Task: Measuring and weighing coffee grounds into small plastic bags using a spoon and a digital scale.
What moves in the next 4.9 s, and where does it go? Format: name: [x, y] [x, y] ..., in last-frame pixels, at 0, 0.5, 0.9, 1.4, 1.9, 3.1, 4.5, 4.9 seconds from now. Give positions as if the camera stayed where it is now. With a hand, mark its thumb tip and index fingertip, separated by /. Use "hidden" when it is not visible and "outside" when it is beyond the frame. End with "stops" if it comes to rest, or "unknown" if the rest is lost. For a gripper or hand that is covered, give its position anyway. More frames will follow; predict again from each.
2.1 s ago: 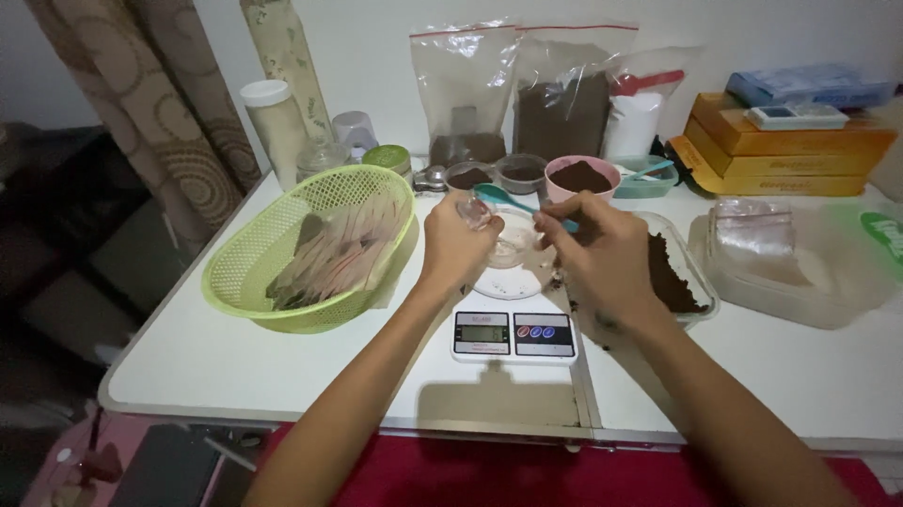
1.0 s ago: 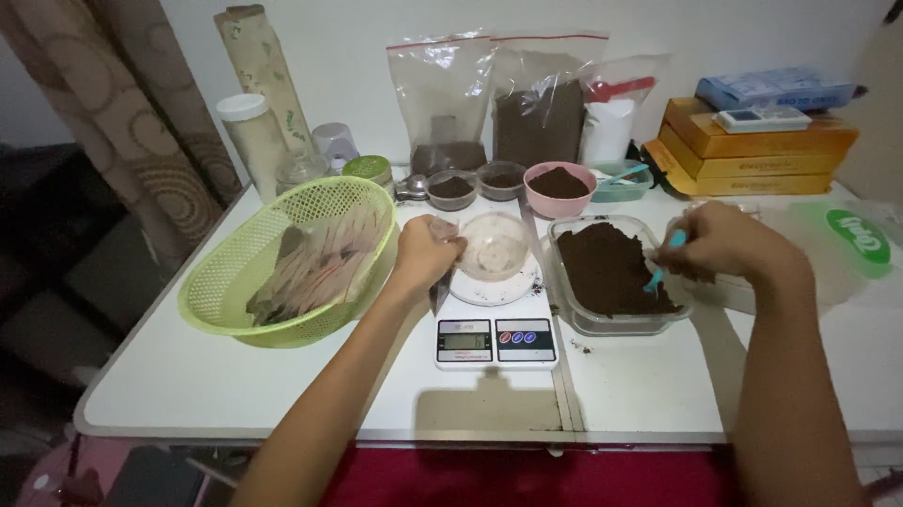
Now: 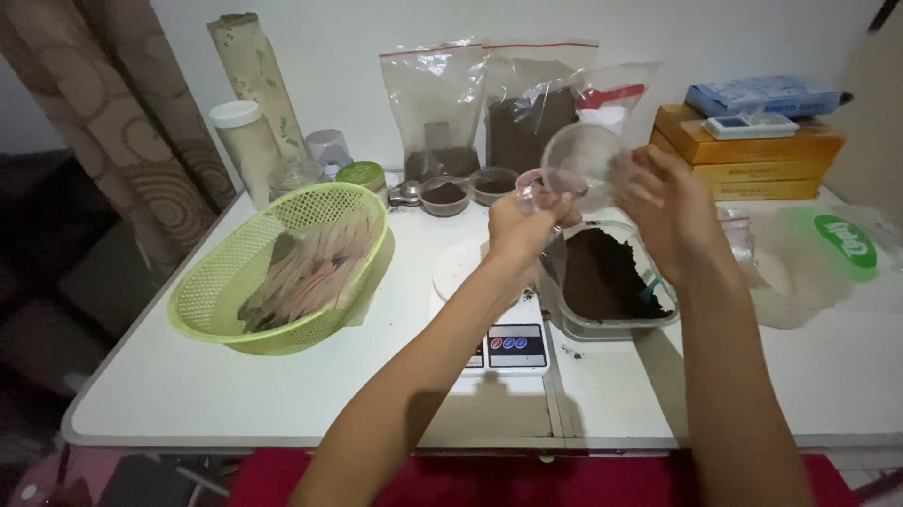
small zip bag of coffee grounds: [546, 239] [535, 237] [520, 230] [547, 200] [536, 199] hidden [498, 182] [496, 183]
clear plastic cup: [584, 166] [603, 168] [598, 168] [577, 138] [528, 157] [466, 184] hidden hidden
left hand: [577, 193]/[567, 194] [567, 199]/[575, 186] [559, 196]/[571, 185] [567, 214]/[552, 189] [568, 211]/[532, 185] [438, 189]/[436, 189] [483, 159]/[506, 137] [499, 148]/[513, 135]
right hand: [653, 145]/[625, 149] [607, 229]/[598, 122] [606, 220]/[571, 150] [592, 203]/[559, 120] [562, 224]/[499, 147] [489, 227]/[495, 162] [495, 348]/[526, 321] [495, 347]/[525, 325]

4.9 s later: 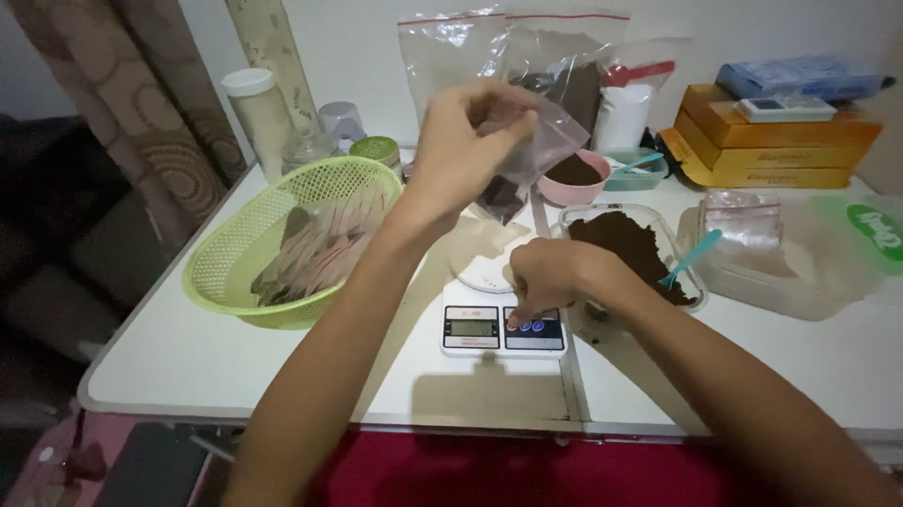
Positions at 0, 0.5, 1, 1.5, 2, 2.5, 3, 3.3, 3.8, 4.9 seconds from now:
small zip bag of coffee grounds: [525, 158] [523, 183] [544, 172] [518, 159] [469, 157] [352, 166] [285, 251] hidden hidden hidden
white digital kitchen scale: [501, 296] [501, 296] [501, 296] [501, 296] [501, 296] [501, 296] [501, 296] [501, 296] [489, 290] [545, 204]
left hand: [531, 120]/[546, 106] [531, 146]/[526, 129] [524, 141]/[511, 128] [515, 115]/[509, 102] [467, 102]/[461, 95] [334, 118]/[332, 115] [283, 208]/[268, 214] [431, 272]/[413, 265] [466, 278]/[456, 287] [518, 215]/[516, 205]
right hand: [512, 328]/[543, 307] [535, 164]/[544, 158] [548, 149]/[556, 132] [538, 122]/[540, 102] [462, 109]/[471, 96] [460, 144]/[464, 146] [540, 228]/[540, 233] [522, 297]/[544, 295] [493, 325]/[536, 284] [604, 254]/[582, 206]

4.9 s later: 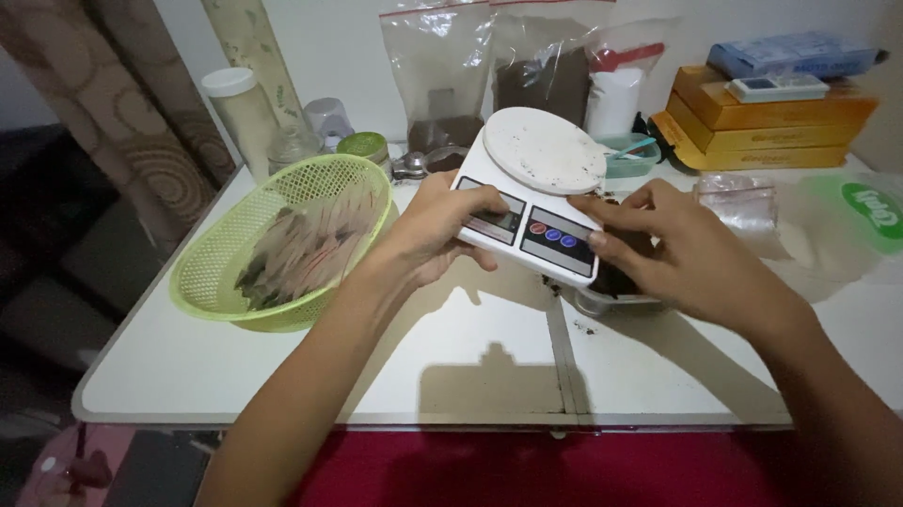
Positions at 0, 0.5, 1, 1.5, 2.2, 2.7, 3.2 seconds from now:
teal plastic spoon: hidden hidden [662, 249] [657, 203] [648, 188] [648, 192] [660, 175]
left hand: [505, 207]/[504, 197] [499, 207]/[496, 186] [504, 202]/[502, 187] [510, 203]/[507, 177] [516, 199]/[508, 188] stops
right hand: [594, 243]/[571, 195] [648, 251]/[675, 231] [668, 211]/[665, 219] [672, 197]/[680, 232] [652, 184]/[672, 213] [648, 187]/[672, 215] [656, 183]/[668, 209]

